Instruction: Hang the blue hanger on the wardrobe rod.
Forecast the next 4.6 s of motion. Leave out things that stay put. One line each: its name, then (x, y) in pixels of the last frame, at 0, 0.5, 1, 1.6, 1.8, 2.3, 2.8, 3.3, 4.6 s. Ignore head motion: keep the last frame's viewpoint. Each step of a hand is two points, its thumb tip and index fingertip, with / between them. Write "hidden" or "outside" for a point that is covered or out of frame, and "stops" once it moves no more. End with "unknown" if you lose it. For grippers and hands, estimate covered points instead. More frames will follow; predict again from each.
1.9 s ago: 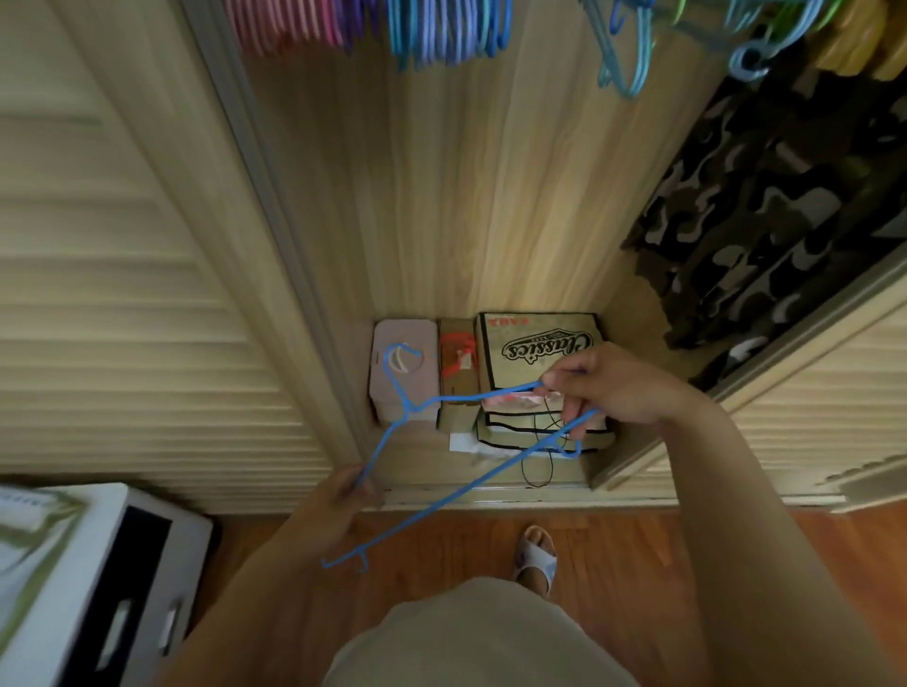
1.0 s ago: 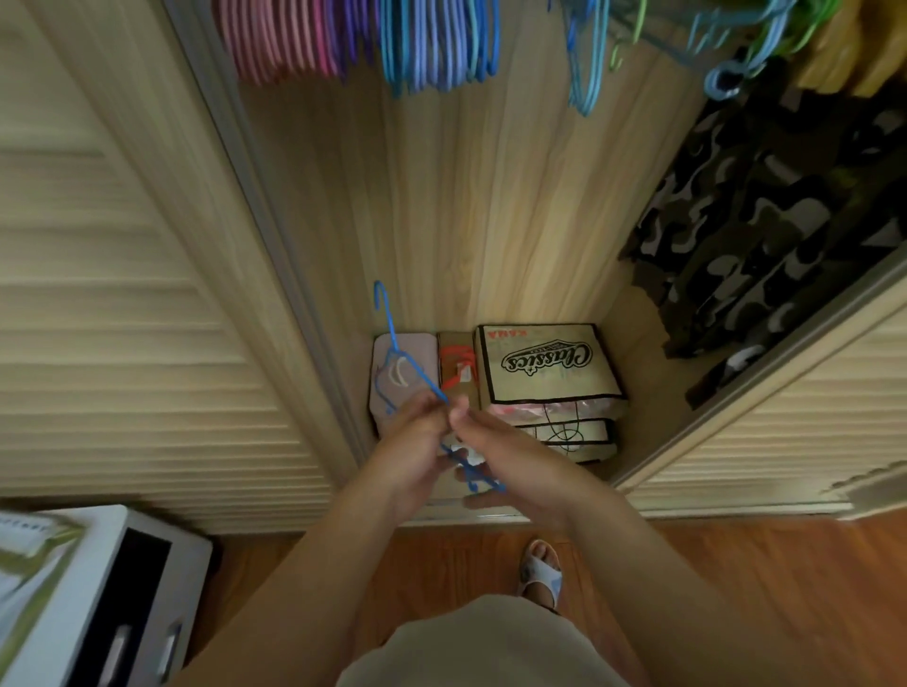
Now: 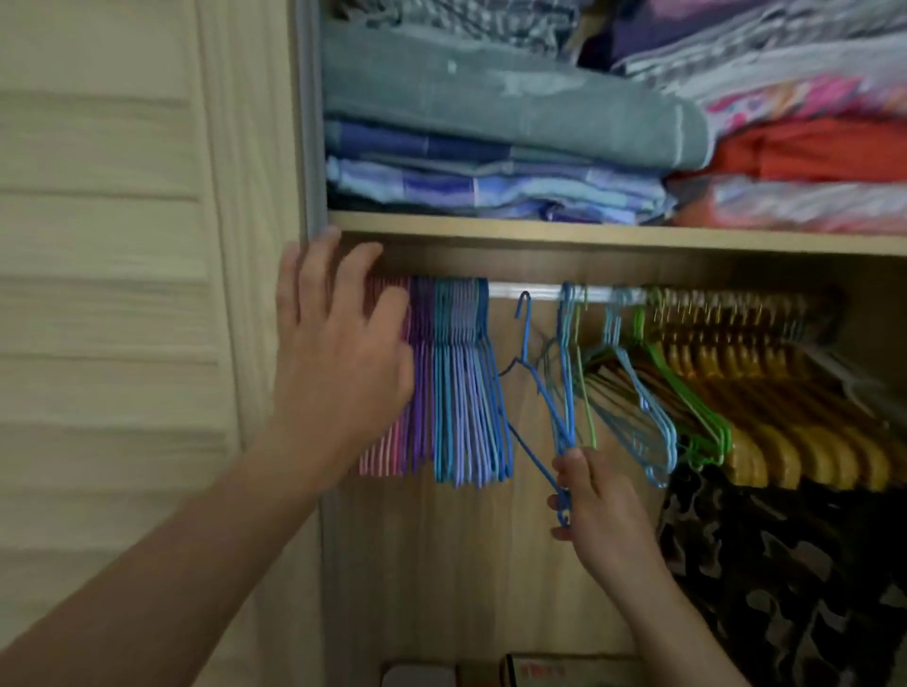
blue hanger: (540, 404) (502, 371) (503, 394) stops
blue hanger: (568, 382) (568, 382) (568, 382) (578, 377) (573, 375) (540, 428) outside outside (570, 552)
left hand: (383, 338)/(385, 304) (367, 343)/(361, 323) (365, 355)/(360, 342) (364, 354)/(355, 343) (364, 354)/(355, 342) (360, 356)/(349, 352) outside outside (438, 469)/(453, 470)
right hand: (572, 446)/(549, 473) (520, 397)/(519, 429) (574, 431)/(575, 425) (598, 439)/(593, 410) (583, 397)/(578, 368) (554, 380)/(549, 380) outside outside (611, 627)/(586, 639)

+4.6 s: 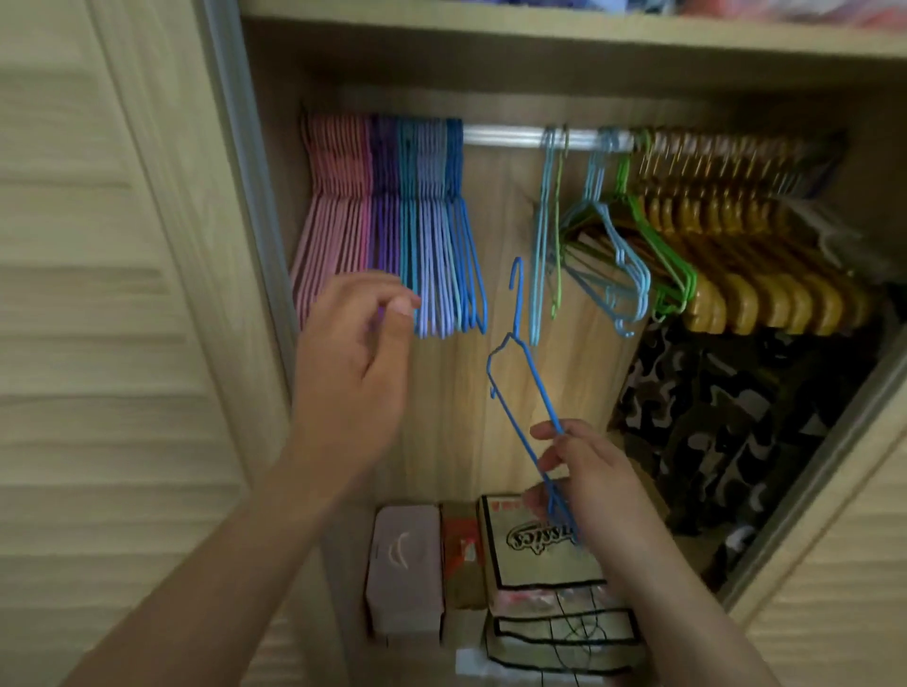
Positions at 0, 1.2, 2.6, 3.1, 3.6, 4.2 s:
blue hanger: (529, 390) (489, 259) stops
light blue hanger: (536, 262) (536, 262) (516, 262) (501, 270) stops
light blue hanger: (543, 262) (543, 262) (543, 262) (543, 262) (557, 253) (512, 256)
left hand: (387, 293)/(405, 298) (245, 162)/(255, 77) (246, 167)/(270, 110) (249, 166)/(269, 122) (247, 158)/(270, 131) (251, 163)/(270, 131)
right hand: (558, 441)/(534, 449) (545, 300)/(543, 312) (523, 305)/(531, 301) (592, 335)/(627, 331) (576, 317)/(566, 333) (532, 336)/(518, 336)

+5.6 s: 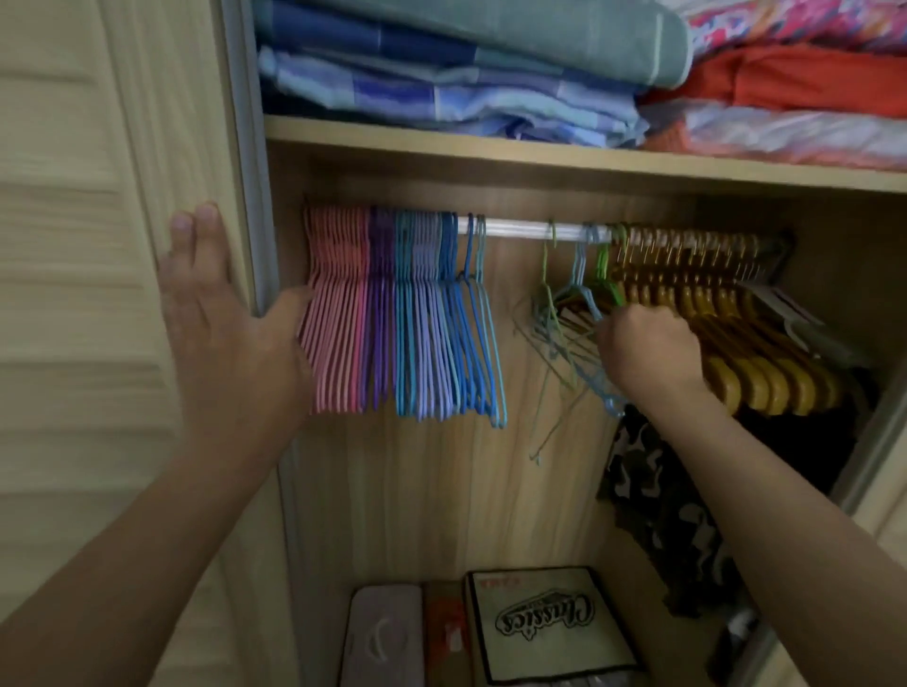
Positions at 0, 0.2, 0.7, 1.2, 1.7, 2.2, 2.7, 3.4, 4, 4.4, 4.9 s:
light blue hanger: (574, 361) (566, 522) outside outside (553, 671) (562, 392) (509, 324) (497, 350) (497, 350) (497, 350) hidden
light blue hanger: hidden hidden hidden hidden hidden hidden (615, 336) (615, 336) (602, 326) (579, 351) outside
left hand: (300, 295)/(288, 296) (321, 490)/(335, 428) outside outside (535, 679)/(527, 643) (348, 326)/(355, 303) (276, 292)/(299, 246) (293, 298)/(303, 261) (290, 296)/(301, 276) (301, 300)/(293, 311) outside
right hand: (624, 330)/(621, 354) (621, 451)/(637, 486) (612, 662)/outside outside outside (586, 436)/(570, 417) (521, 342)/(508, 345) (549, 380)/(540, 381) (639, 354)/(650, 366) (617, 320)/(622, 333) (589, 644)/(592, 686)

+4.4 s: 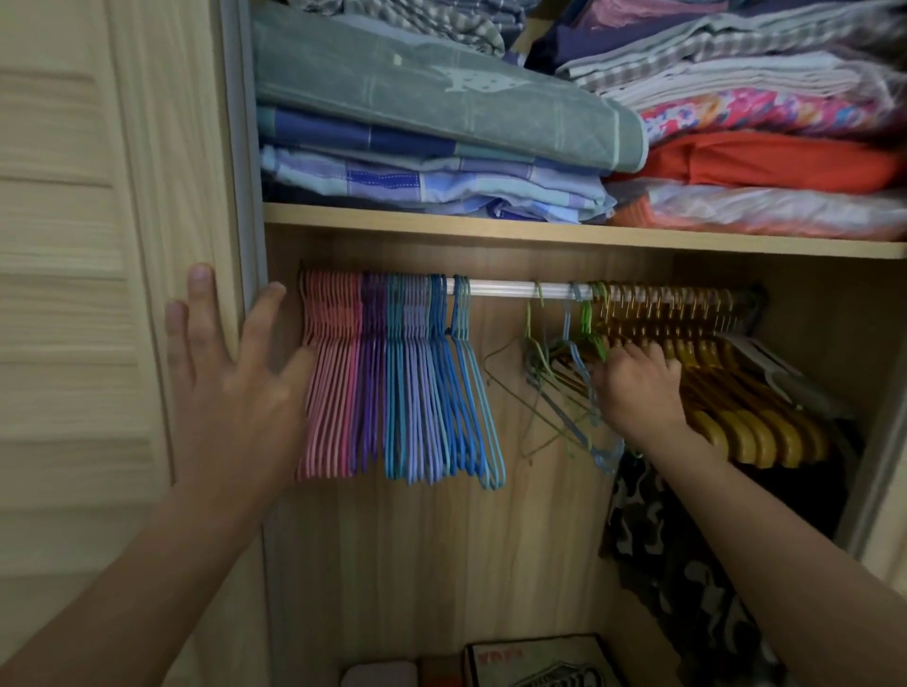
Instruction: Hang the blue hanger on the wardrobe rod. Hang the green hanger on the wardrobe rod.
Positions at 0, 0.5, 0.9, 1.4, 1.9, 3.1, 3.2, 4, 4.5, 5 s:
light blue hanger: (567, 404) outside outside outside outside (526, 388) (516, 372) (498, 403) stops
green hanger: hidden hidden hidden (632, 393) (632, 393) (632, 393) (632, 393) (632, 393) (617, 385) (604, 378)
left hand: (293, 366)/(285, 376) outside outside outside outside (287, 336)/(262, 246) (253, 336)/(256, 256) (261, 360)/(275, 316) (268, 351)/(268, 336) (268, 350)/(275, 344)
right hand: (602, 373)/(608, 385) outside outside outside outside (546, 429)/(524, 428) (532, 408)/(516, 406) (558, 459)/(544, 458) (660, 427)/(672, 429) (648, 357)/(654, 372)

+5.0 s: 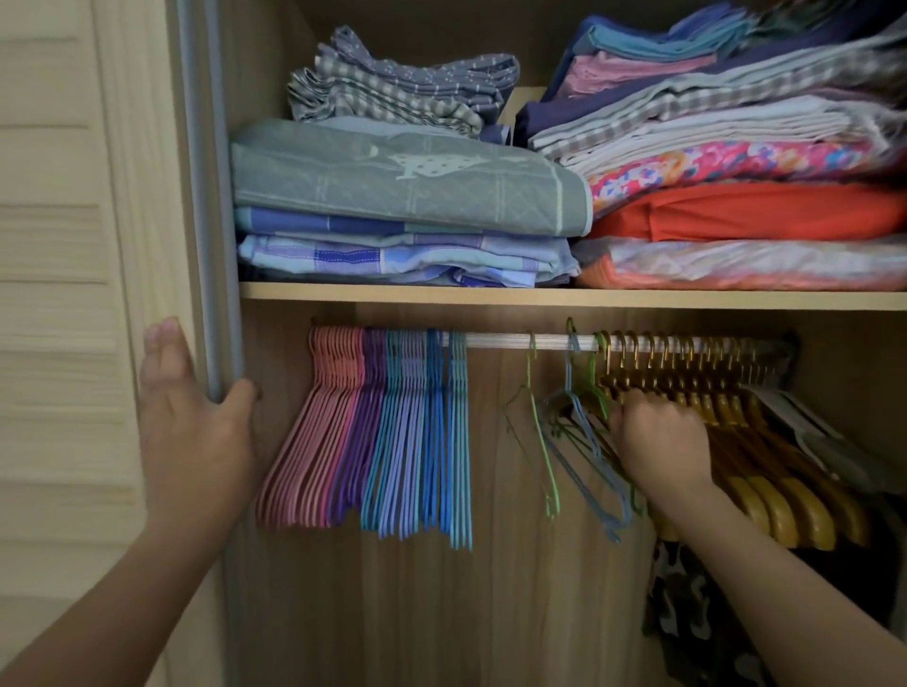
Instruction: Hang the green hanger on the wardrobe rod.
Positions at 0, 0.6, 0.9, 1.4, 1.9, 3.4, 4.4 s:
green hanger: (602, 432) (589, 633) outside outside outside (482, 422) (475, 455)
left hand: (232, 410)/(240, 404) (251, 442)/(217, 386) outside outside outside (223, 383)/(157, 331) (216, 419)/(156, 376)
right hand: (626, 414)/(630, 432) (627, 557)/(643, 597) outside outside outside (493, 464)/(481, 476) (589, 514)/(585, 498)

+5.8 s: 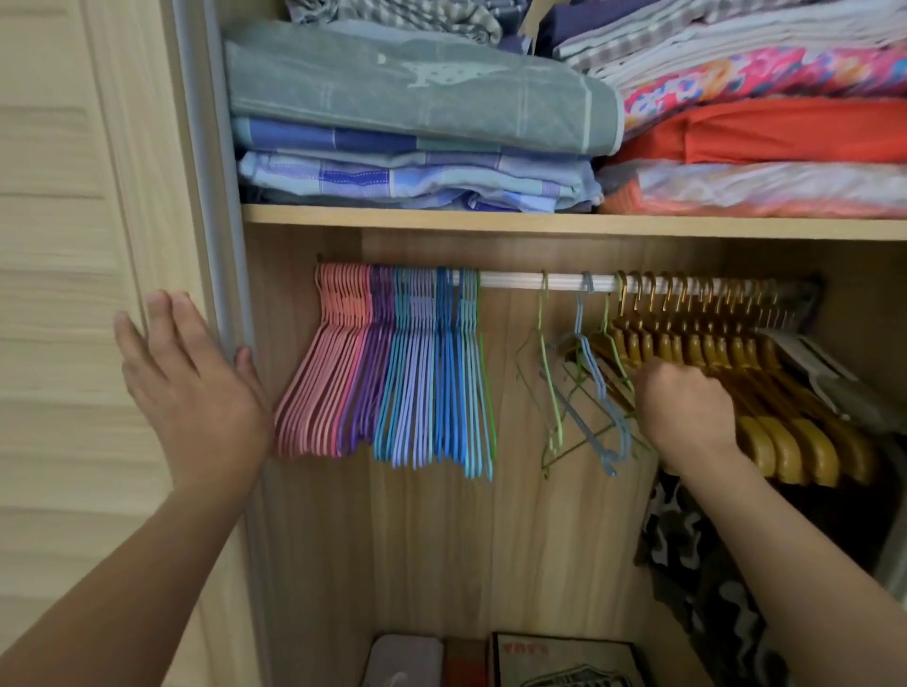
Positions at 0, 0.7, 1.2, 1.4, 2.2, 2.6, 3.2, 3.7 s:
green hanger: (595, 411) outside outside outside outside (536, 536) (522, 357) (501, 367)
left hand: (233, 343)/(168, 300) outside outside outside outside (404, 623)/(427, 617) (308, 385)/(294, 316) (265, 348)/(275, 315)
right hand: (650, 385)/(649, 398) outside (620, 674)/outside outside outside (606, 636)/(577, 678) (551, 401)/(530, 426) (510, 395)/(502, 423)

